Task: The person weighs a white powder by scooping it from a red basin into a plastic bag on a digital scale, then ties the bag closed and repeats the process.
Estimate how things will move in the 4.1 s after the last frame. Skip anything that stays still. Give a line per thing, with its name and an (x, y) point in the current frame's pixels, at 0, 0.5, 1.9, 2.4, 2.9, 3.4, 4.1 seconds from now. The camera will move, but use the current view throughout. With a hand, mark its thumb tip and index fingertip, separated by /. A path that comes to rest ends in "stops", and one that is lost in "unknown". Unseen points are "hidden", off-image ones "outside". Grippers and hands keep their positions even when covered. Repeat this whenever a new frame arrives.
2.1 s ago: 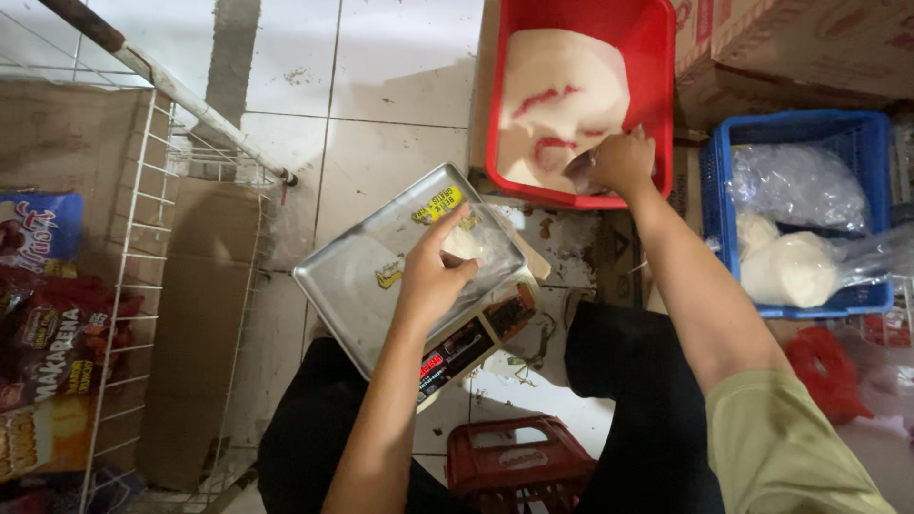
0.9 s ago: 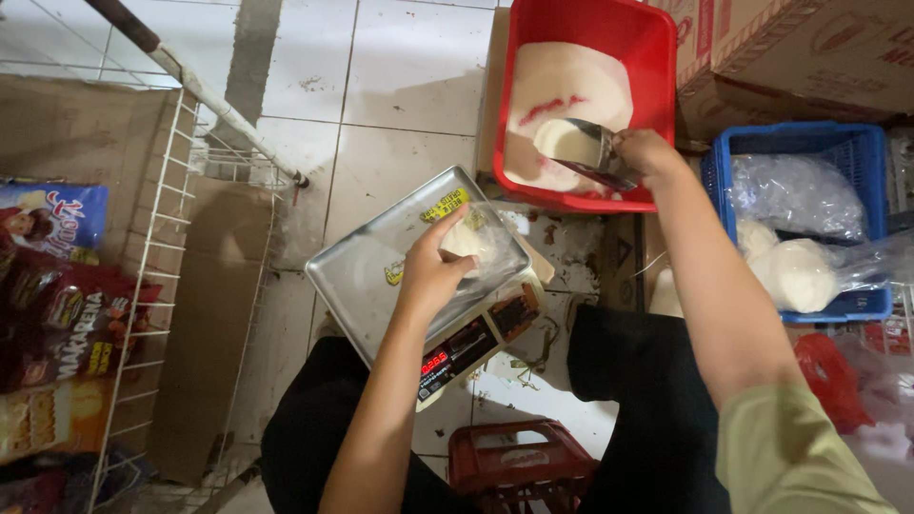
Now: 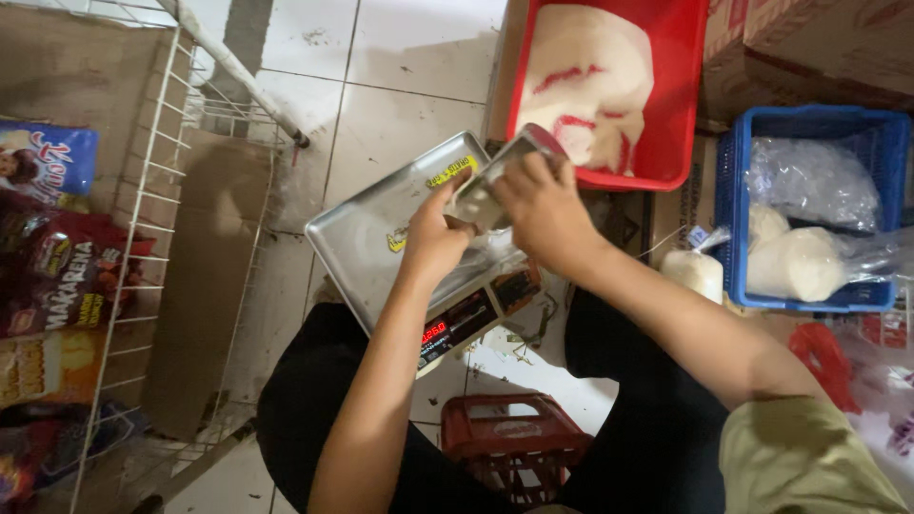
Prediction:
metal scoop: (506, 174) (526, 176) (587, 173) (580, 150) (592, 107) (582, 138) (575, 153)
clear plastic bag of white powder: (468, 214) (473, 219) (486, 209) (481, 209) (481, 216) stops
red plastic basin: (606, 83) (606, 83) (612, 90) (602, 73) (606, 39) (622, 55) (625, 70)
right hand: (521, 212)/(499, 183) (567, 158)/(565, 159) (598, 198)/(602, 181) (598, 182)/(592, 168) (606, 135)/(603, 122) (590, 169)/(591, 148) (582, 191)/(581, 171)

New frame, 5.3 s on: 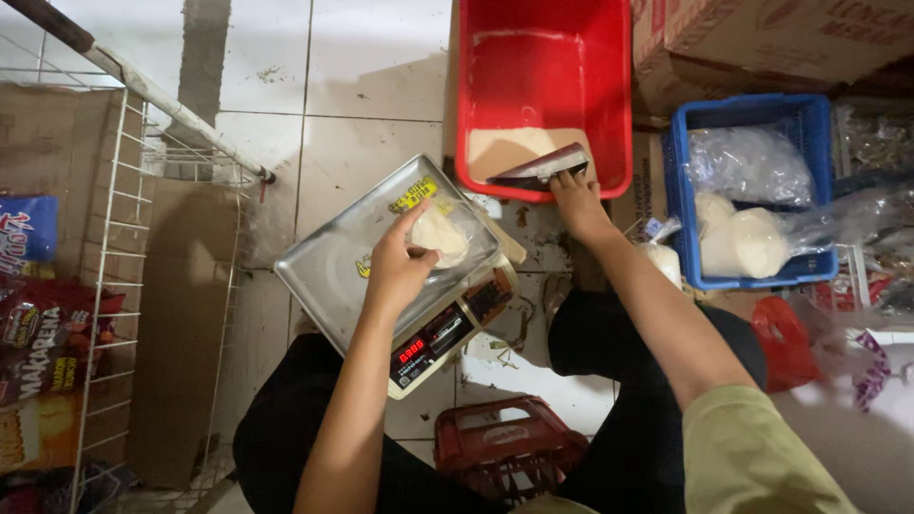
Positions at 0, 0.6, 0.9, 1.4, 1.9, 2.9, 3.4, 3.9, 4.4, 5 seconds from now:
metal scoop: (543, 167) (560, 142) (595, 118) (586, 134) (517, 161) (557, 143) (524, 169) (480, 204) (455, 198) (498, 174)
right hand: (564, 199)/(554, 181) (570, 159)/(571, 150) (596, 132)/(593, 120) (565, 139)/(577, 138) (540, 150)/(538, 152) (581, 131)/(570, 135) (551, 154)/(545, 160) (508, 190)/(511, 194) (466, 243)/(450, 223) (529, 162)/(527, 162)

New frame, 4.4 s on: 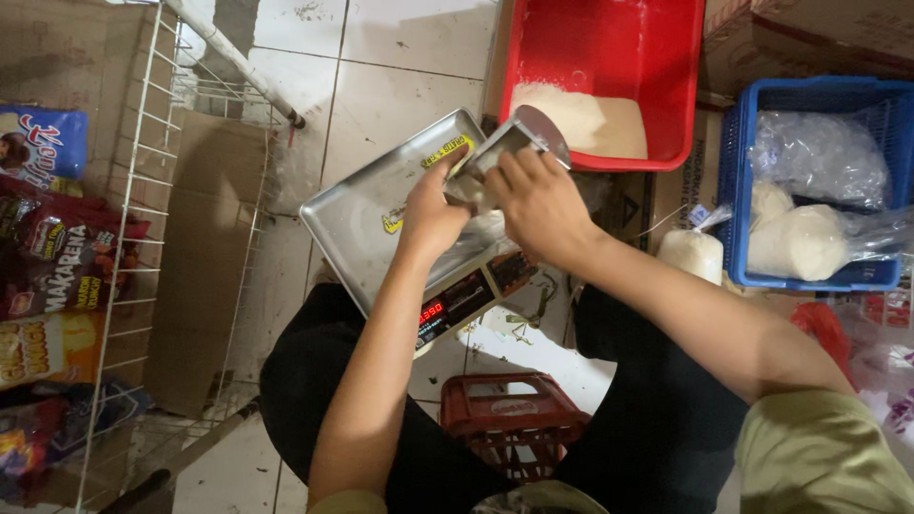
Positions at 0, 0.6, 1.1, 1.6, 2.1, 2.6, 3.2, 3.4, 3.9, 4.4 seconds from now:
metal scoop: (506, 151) (548, 134) (653, 89) (576, 96) (651, 107) (563, 129) (583, 122) (598, 116) (596, 106) (580, 122)
left hand: (473, 207)/(464, 143) (470, 216)/(461, 149) (472, 217)/(465, 155) (475, 218)/(469, 159) (471, 217)/(468, 160) (473, 220)/(469, 161) (470, 220)/(468, 165) (468, 222)/(467, 167) (468, 219)/(466, 160) (473, 208)/(465, 153)
right hand: (511, 201)/(498, 177) (584, 123)/(580, 124) (646, 101)/(650, 88) (580, 112)/(574, 103) (629, 121)/(636, 108) (590, 123)/(590, 125) (607, 105)/(607, 113) (619, 109)/(614, 115) (627, 98)/(616, 92) (614, 103)/(603, 102)

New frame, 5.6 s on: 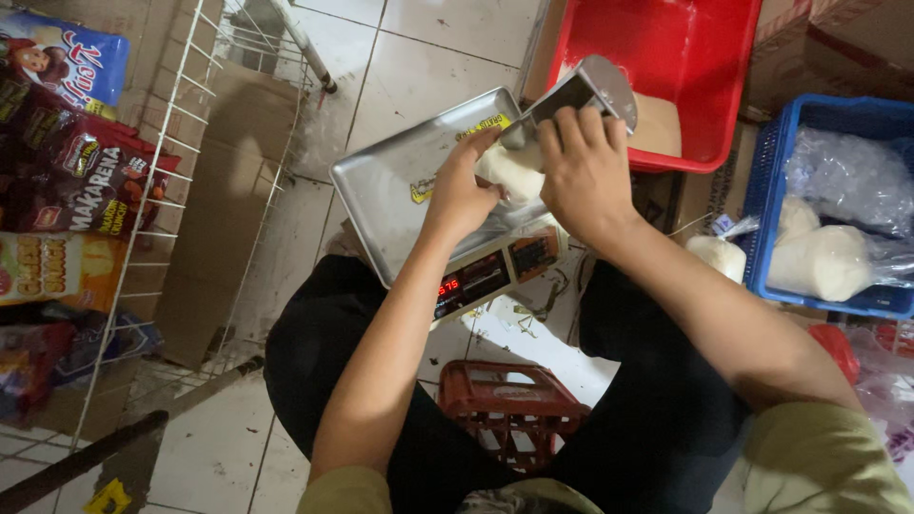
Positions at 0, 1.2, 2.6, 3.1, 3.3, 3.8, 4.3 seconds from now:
metal scoop: (574, 103) (568, 118) (666, 50) (645, 57) (629, 78) (613, 65) (651, 90)
clear plastic bag of white powder: (514, 168) (514, 175) (523, 165) (520, 157) (523, 159) (523, 165) (545, 156)
left hand: (498, 192)/(497, 128) (478, 154)/(474, 161) (501, 109)/(498, 116) (504, 117)/(503, 114) (517, 117)/(508, 121) (495, 116)/(507, 107) (518, 136)/(538, 83)
right hand: (555, 161)/(549, 132) (547, 167)/(589, 126) (619, 110)/(630, 84) (615, 111)/(623, 89) (608, 118)/(613, 98) (635, 99)/(631, 93) (676, 91)/(682, 86)

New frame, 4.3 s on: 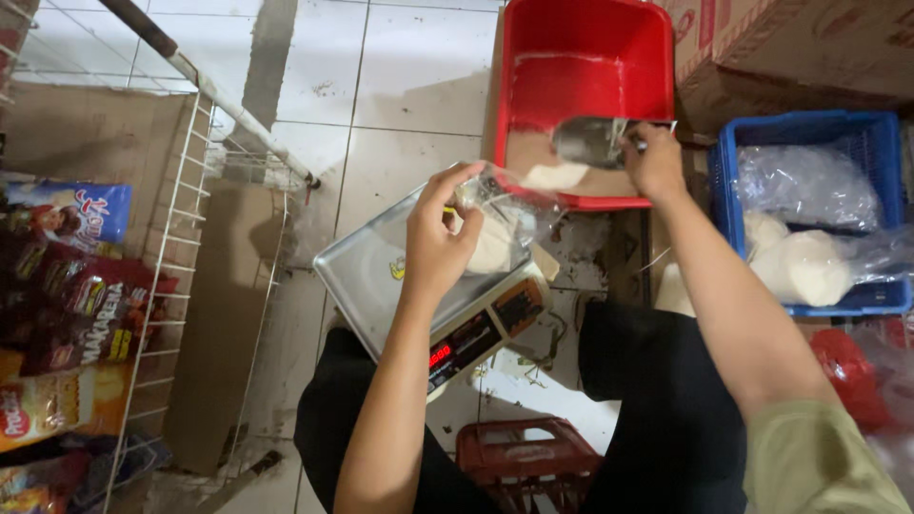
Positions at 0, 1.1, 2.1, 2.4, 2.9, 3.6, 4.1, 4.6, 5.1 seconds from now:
metal scoop: (600, 141) (552, 180) (593, 152) (609, 145) (599, 142) (571, 158) (551, 167) (537, 167) (571, 153)
clear plastic bag of white powder: (500, 226) (493, 221) (493, 229) (490, 236) (493, 236) (492, 243) (496, 245) (494, 240) (491, 233)
left hand: (474, 212)/(480, 167) (454, 213)/(463, 163) (470, 218)/(476, 174) (473, 219)/(474, 176) (479, 215)/(477, 166) (488, 220)/(479, 162) (486, 217)/(480, 160) stops
right hand: (622, 138)/(627, 133) (570, 176)/(570, 181) (618, 141)/(607, 146) (642, 131)/(631, 139) (641, 125)/(634, 138) (606, 131)/(612, 132) (574, 151)/(584, 154) (564, 172)/(564, 170) (622, 129)/(622, 143)

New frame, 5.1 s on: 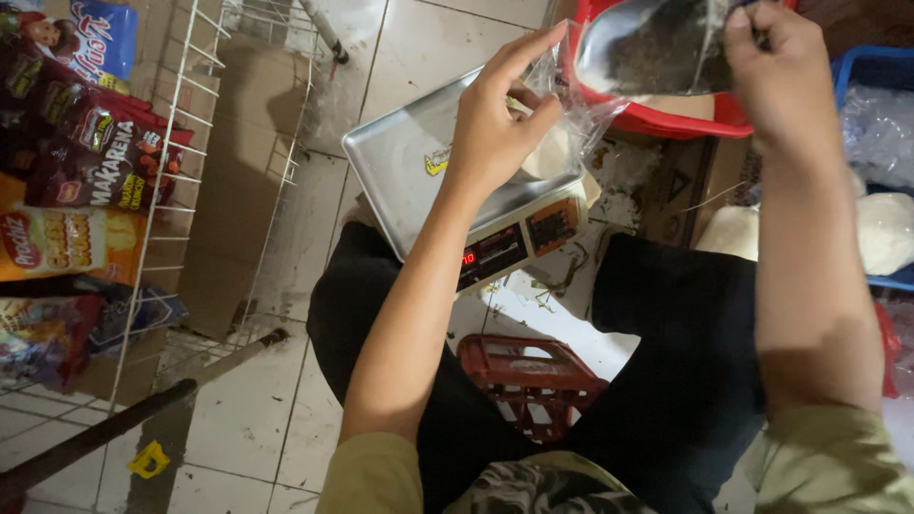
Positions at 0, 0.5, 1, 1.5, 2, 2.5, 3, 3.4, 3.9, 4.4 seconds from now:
metal scoop: (664, 49) (701, 64) (701, 39) (734, 53) (734, 58) (636, 92) (648, 83) (667, 75) (691, 44) (687, 53)
clear plastic bag of white powder: (560, 128) (558, 132) (562, 124) (573, 106) (571, 106) (581, 108) (576, 108) (572, 108) (565, 116) (566, 128)
left hand: (553, 105)/(563, 26) (549, 93)/(552, 42) (538, 94)/(562, 34) (529, 90)/(547, 33) (523, 90)/(534, 28) (533, 88)/(537, 23) (538, 88)/(543, 23) (539, 88)/(545, 21) (537, 89)/(548, 28) (556, 114)/(570, 42)
right hand: (741, 21)/(733, 42) (744, 39)/(738, 47) (725, 54)/(739, 48) (699, 61)/(705, 57) (701, 80)/(722, 59) (666, 87)/(670, 86) (682, 73)/(670, 70) (707, 68)/(696, 72) (742, 34)/(728, 43) (753, 25)/(744, 41)

